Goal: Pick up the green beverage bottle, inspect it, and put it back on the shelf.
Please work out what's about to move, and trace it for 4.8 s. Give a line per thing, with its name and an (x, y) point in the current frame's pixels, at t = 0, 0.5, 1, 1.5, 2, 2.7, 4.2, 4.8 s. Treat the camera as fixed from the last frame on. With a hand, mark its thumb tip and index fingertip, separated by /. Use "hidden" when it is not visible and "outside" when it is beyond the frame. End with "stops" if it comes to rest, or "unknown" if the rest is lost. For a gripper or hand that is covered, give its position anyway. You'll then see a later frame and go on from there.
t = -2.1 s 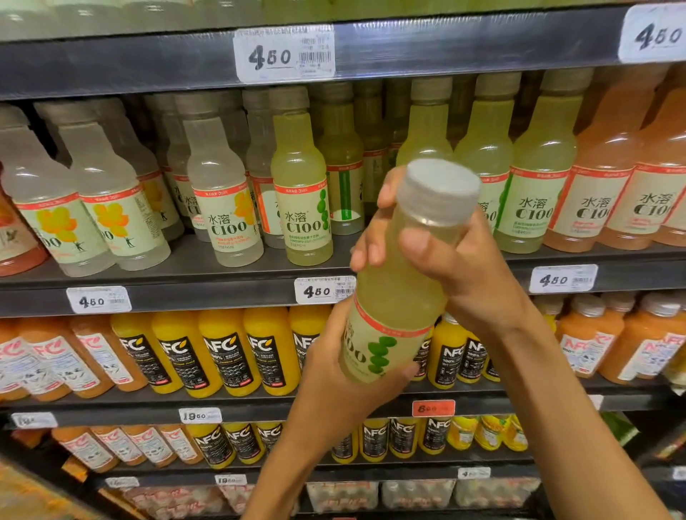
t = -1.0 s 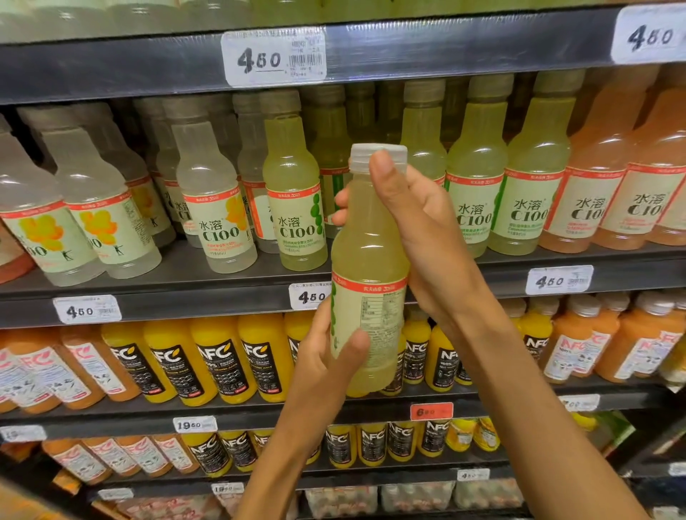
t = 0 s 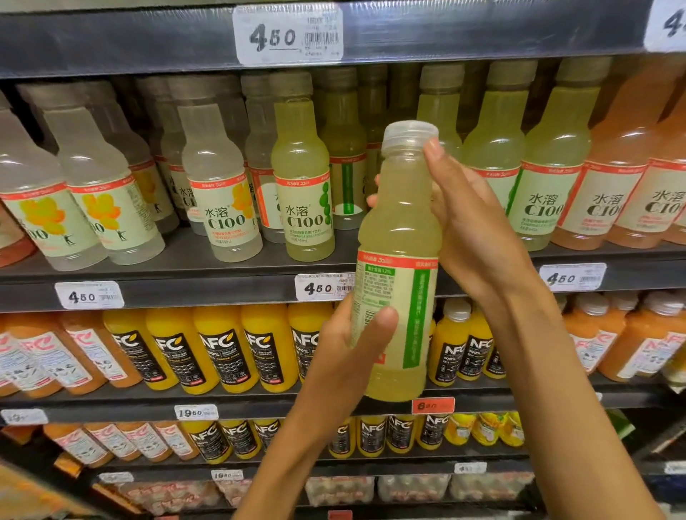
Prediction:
green C100 drink bottle: (399, 266) (393, 259) (415, 252) (408, 262) (395, 264) (395, 268) (404, 249) (426, 272)
left hand: (409, 316)/(408, 292) (419, 312)/(406, 283) (378, 282)/(420, 279) (414, 321)/(411, 290) (405, 326)/(403, 300) (384, 315)/(399, 294) (418, 342)/(394, 289) (418, 336)/(422, 304)
right hand: (418, 145)/(381, 153) (419, 149)/(377, 154) (453, 135)/(390, 138) (414, 148)/(390, 163) (419, 150)/(384, 159) (427, 148)/(373, 150) (437, 155)/(375, 155) (455, 156)/(377, 167)

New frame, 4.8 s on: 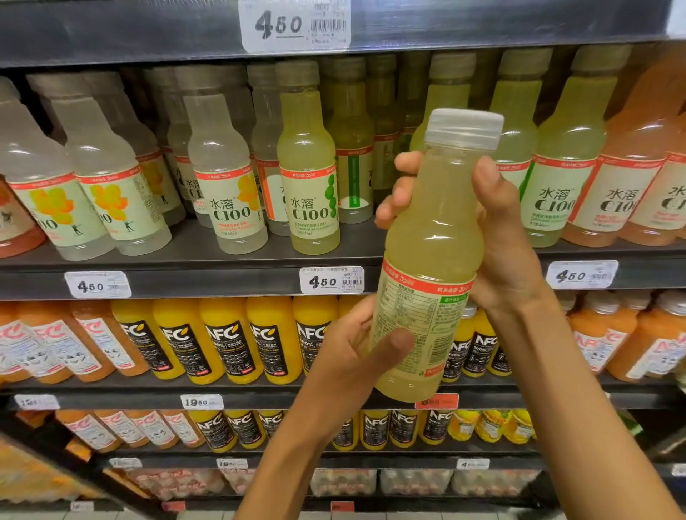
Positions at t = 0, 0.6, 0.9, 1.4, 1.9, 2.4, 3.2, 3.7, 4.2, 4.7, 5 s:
green C100 drink bottle: (431, 266) (398, 248) (397, 232) (387, 212) (384, 188) (384, 175) (372, 173) (367, 167) stops
green C100 drink bottle: (445, 99) (445, 99) (445, 99) (445, 99) (445, 99) (445, 99) (445, 99) (445, 99) (445, 99) (442, 147) (452, 165)
left hand: (422, 331)/(427, 299) (354, 286)/(407, 285) (347, 264)/(387, 263) (401, 276)/(397, 256) (406, 269)/(365, 219) (409, 240)/(350, 203) (389, 250)/(338, 209) (378, 243)/(338, 211) (385, 230)/(359, 189) (431, 239)/(400, 193) (466, 257)/(409, 204)
right hand: (463, 146)/(383, 158) (436, 137)/(373, 150) (416, 122)/(377, 129) (392, 124)/(368, 117) (379, 117)/(389, 82) (387, 94)/(401, 91) (370, 156)/(389, 108) (363, 165)/(392, 115) (431, 122)/(458, 83) (425, 111)/(453, 110) (442, 117)/(467, 84)

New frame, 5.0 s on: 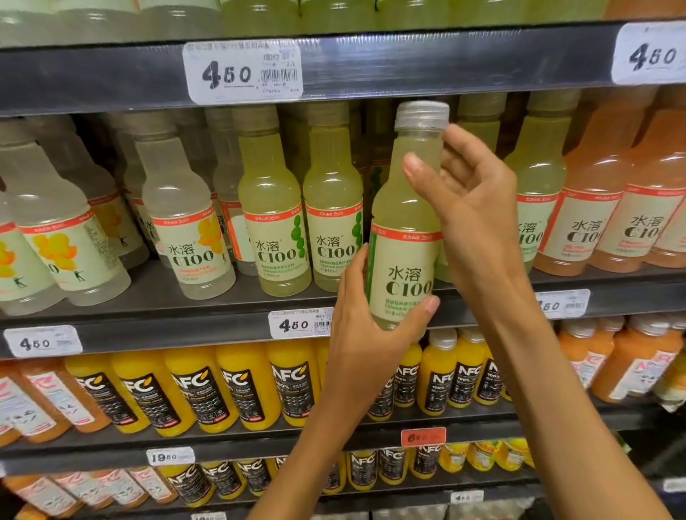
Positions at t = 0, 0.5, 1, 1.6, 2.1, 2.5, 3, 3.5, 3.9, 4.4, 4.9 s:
green C100 drink bottle: (406, 227) (392, 291) (390, 315) (488, 328) (600, 367) (569, 362) (553, 351) (527, 349) (528, 350) (520, 350) (537, 376)
left hand: (437, 301)/(378, 244) (408, 357)/(413, 324) (357, 338)/(427, 345) (475, 347)/(498, 351) (522, 378)/(591, 381) (542, 388)/(568, 377) (484, 361)/(505, 360) (483, 363)/(546, 374) (524, 402)/(495, 360) (494, 370)/(560, 375) (602, 438)/(579, 368)
right hand: (402, 161)/(426, 128) (409, 158)/(359, 174) (440, 168)/(373, 189) (482, 177)/(441, 193) (551, 176)/(504, 219) (532, 184)/(465, 209) (508, 180)/(473, 210) (480, 191)/(434, 212) (476, 187)/(454, 207) (449, 209)/(430, 220) (441, 233)/(427, 262)

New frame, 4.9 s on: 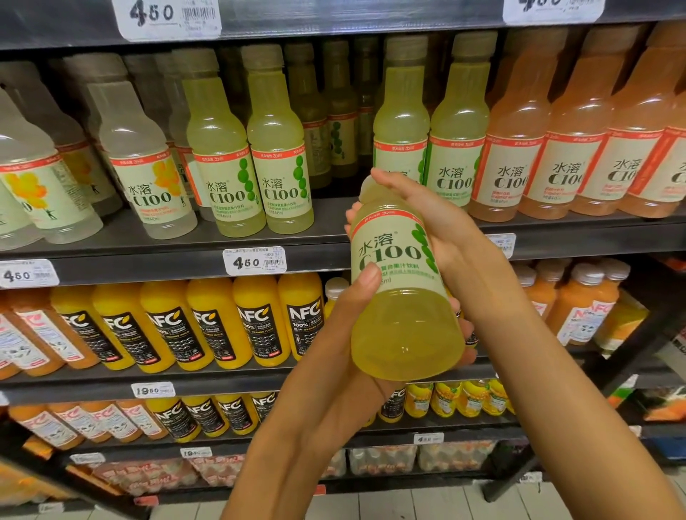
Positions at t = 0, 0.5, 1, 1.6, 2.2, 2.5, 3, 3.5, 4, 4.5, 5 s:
green C100 drink bottle: (397, 268) (401, 254) (405, 238) (410, 229) (402, 232) (399, 236) (408, 238) (396, 238) stops
left hand: (394, 283)/(439, 267) (420, 326)/(427, 290) (418, 296)/(422, 279) (403, 290)/(425, 272) (392, 285)/(406, 262) (406, 295)/(413, 275) (395, 284)/(405, 269) (391, 294)/(405, 281) (411, 318)/(393, 258) (389, 299)/(403, 264) (361, 264)/(410, 262)
right hand: (361, 170)/(354, 199) (375, 152)/(368, 163) (404, 118)/(370, 121) (417, 105)/(381, 115) (401, 110)/(382, 124) (407, 106)/(371, 119) (414, 96)/(378, 116) (398, 121)/(373, 143) (447, 86)/(363, 93) (439, 86)/(378, 116) (381, 138)/(372, 156)

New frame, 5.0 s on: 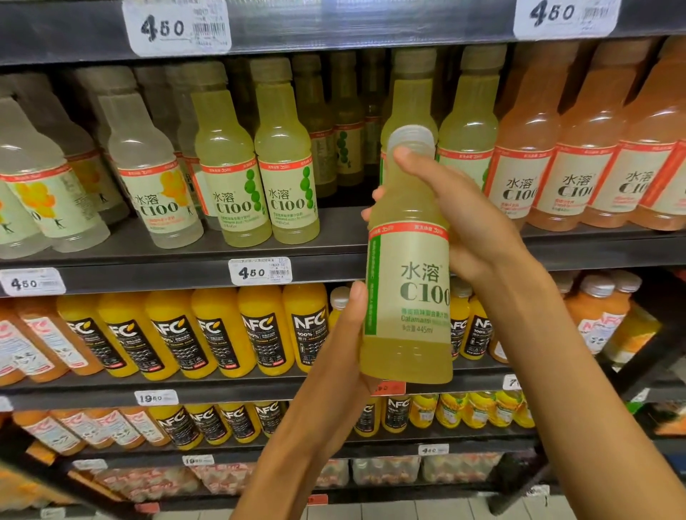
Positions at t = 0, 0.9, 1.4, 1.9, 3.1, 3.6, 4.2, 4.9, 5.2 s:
green C100 drink bottle: (408, 250) (408, 260) (410, 238) (413, 239) (413, 250) (419, 259) (419, 250) (412, 240) (409, 241)
left hand: (369, 280)/(419, 277) (400, 278)/(438, 282) (429, 325)/(410, 275) (420, 319)/(385, 261) (393, 294)/(414, 279) (374, 275)/(428, 286) (389, 277)/(437, 277) (370, 264)/(436, 276) (408, 286)/(430, 285)
right hand: (390, 152)/(380, 170) (388, 167)/(360, 194) (416, 146)/(398, 139) (441, 131)/(389, 117) (424, 109)/(389, 143) (420, 116)/(386, 138) (425, 112)/(386, 127) (418, 122)/(373, 138) (405, 123)/(380, 147)

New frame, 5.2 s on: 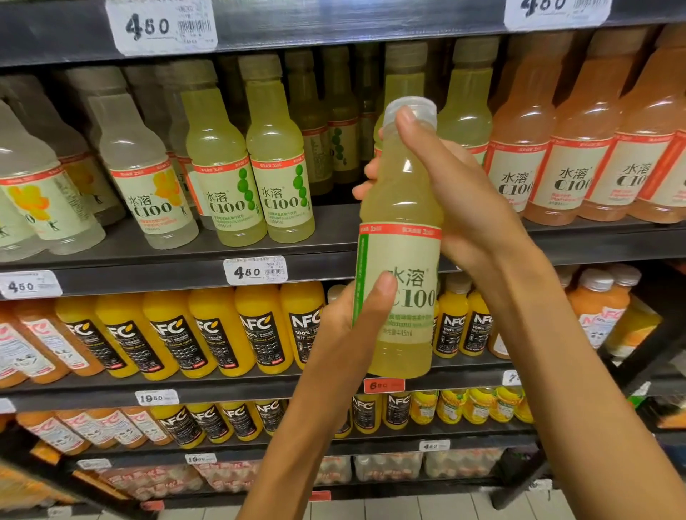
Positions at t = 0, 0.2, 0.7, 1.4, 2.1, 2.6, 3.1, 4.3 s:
green C100 drink bottle: (400, 238) (399, 236) (403, 259) (404, 224) (411, 250) (398, 219) (392, 217) (403, 237)
left hand: (398, 284)/(422, 283) (379, 267)/(428, 278) (394, 281)/(436, 266) (429, 319)/(412, 271) (421, 349)/(410, 289) (391, 282)/(411, 268) (404, 270)/(397, 252) (367, 274)/(400, 262)
right hand: (394, 118)/(371, 143) (401, 117)/(370, 140) (388, 154)/(358, 190) (413, 112)/(381, 115) (415, 142)/(362, 127) (423, 97)/(373, 123) (392, 115)/(379, 119) (396, 114)/(380, 131)

